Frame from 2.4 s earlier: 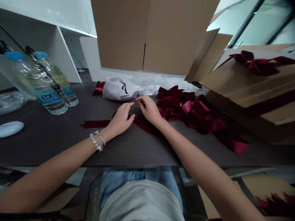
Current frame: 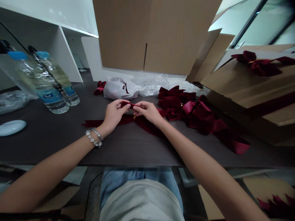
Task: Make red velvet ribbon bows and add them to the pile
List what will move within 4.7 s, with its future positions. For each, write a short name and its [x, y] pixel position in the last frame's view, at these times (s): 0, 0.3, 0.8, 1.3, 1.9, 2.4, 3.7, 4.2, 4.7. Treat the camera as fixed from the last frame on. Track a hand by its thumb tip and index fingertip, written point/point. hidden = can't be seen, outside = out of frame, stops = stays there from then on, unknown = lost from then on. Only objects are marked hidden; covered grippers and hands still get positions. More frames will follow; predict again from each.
short red velvet ribbon strip: [131, 105] [132, 105] [131, 105] [133, 105] [139, 103] [139, 106] [135, 102] [136, 101] [135, 108]
left hand: [131, 105]/[130, 103] [131, 103]/[130, 102] [130, 102]/[130, 102] [129, 103]/[129, 104] [132, 110]/[134, 106] [133, 113]/[137, 117] [131, 104]/[129, 102] [131, 102]/[129, 102] [130, 111]/[128, 111]
right hand: [133, 108]/[133, 108] [133, 108]/[133, 107] [133, 107]/[134, 107] [137, 105]/[136, 106] [144, 103]/[145, 104] [144, 106]/[145, 107] [141, 100]/[141, 99] [141, 99]/[141, 99] [140, 105]/[139, 105]

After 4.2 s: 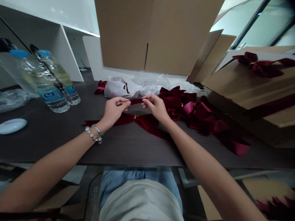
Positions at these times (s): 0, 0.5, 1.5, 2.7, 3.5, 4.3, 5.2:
red velvet ribbon bow: [136, 117] [136, 117] [136, 117] [139, 120] [135, 106] [135, 110] [136, 106]
short red velvet ribbon strip: [136, 101] [136, 108] [136, 114] [137, 116] [135, 106] [135, 109] [135, 105]
left hand: [131, 102]/[130, 102] [131, 111]/[129, 111] [134, 121]/[136, 123] [138, 123]/[135, 125] [132, 106]/[133, 107] [135, 107]/[134, 104] [134, 105]/[134, 106]
right hand: [142, 99]/[142, 99] [140, 105]/[140, 105] [135, 110]/[135, 110] [138, 114]/[135, 115] [136, 106]/[137, 107] [135, 110]/[138, 113] [137, 104]/[137, 107]

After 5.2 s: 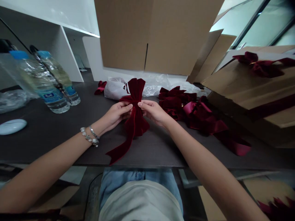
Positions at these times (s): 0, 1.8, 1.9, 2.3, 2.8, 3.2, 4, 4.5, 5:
red velvet ribbon bow: [135, 106] [130, 106] [131, 107] [136, 112] [135, 113] [134, 114] [134, 114] [135, 114] [136, 119]
right hand: [137, 104]/[137, 108] [138, 110]/[138, 108] [137, 108]/[137, 103] [157, 95]/[159, 95] [137, 109]/[132, 108] [137, 112]/[133, 111] [135, 110]/[135, 111] [137, 109]/[137, 109] [134, 114]/[133, 116]

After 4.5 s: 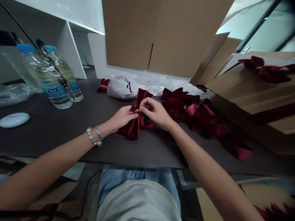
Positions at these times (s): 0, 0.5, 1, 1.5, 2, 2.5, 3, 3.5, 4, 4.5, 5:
red velvet ribbon bow: [138, 114] [139, 118] [138, 113] [137, 111] [139, 117] [139, 116] [136, 109] [135, 108] [137, 113] [137, 114] [134, 106]
left hand: [141, 115]/[142, 112] [141, 118]/[140, 116] [141, 115]/[141, 112] [140, 114]/[139, 112] [141, 120]/[140, 118] [142, 120]/[145, 115] [138, 107]/[140, 106] [135, 106]/[138, 106] [140, 111]/[142, 111] [141, 115]/[144, 113] [137, 106]/[139, 103]
right hand: [140, 108]/[140, 108] [137, 114]/[136, 115] [142, 111]/[140, 112] [145, 109]/[143, 111] [138, 111]/[133, 109] [143, 113]/[140, 115] [150, 107]/[140, 109] [142, 108]/[139, 109] [140, 110]/[136, 111] [139, 112]/[139, 112] [138, 107]/[137, 107]

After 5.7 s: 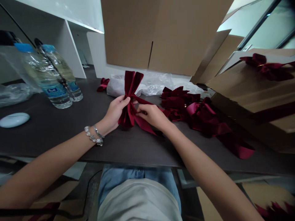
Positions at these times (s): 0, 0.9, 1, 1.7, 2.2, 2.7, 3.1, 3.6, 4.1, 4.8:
red velvet ribbon bow: [130, 99] [135, 103] [134, 103] [136, 108] [136, 109] [132, 103] [131, 103] [137, 111] [128, 114] [80, 125]
left hand: [131, 97]/[133, 97] [137, 102]/[139, 101] [136, 102]/[137, 101] [138, 104]/[140, 104] [140, 110]/[142, 106] [136, 104]/[138, 101] [133, 101]/[135, 99] [140, 108]/[142, 103] [127, 113]/[127, 112] [77, 123]/[80, 133]
right hand: [137, 113]/[139, 114] [141, 105]/[139, 103] [142, 103]/[144, 99] [139, 108]/[137, 108] [138, 108]/[139, 108] [132, 112]/[138, 117] [136, 114]/[140, 119] [135, 115]/[136, 98] [131, 120]/[132, 117] [82, 125]/[95, 127]

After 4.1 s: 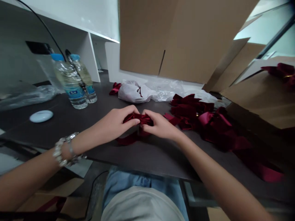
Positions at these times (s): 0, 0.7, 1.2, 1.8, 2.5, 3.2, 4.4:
red velvet ribbon bow: [140, 120] [95, 126] [92, 107] [91, 103] [92, 102] [98, 110] [99, 111]
left hand: [140, 119]/[139, 117] [93, 123]/[94, 133] [93, 106]/[94, 108] [90, 105]/[93, 103] [88, 103]/[95, 101] [98, 110]/[100, 113] [98, 110]/[102, 114]
right hand: [142, 126]/[143, 123] [97, 126]/[107, 129] [45, 50]/[54, 51] [45, 51]/[59, 59] [46, 52]/[58, 58] [46, 52]/[59, 59] [47, 55]/[56, 59]

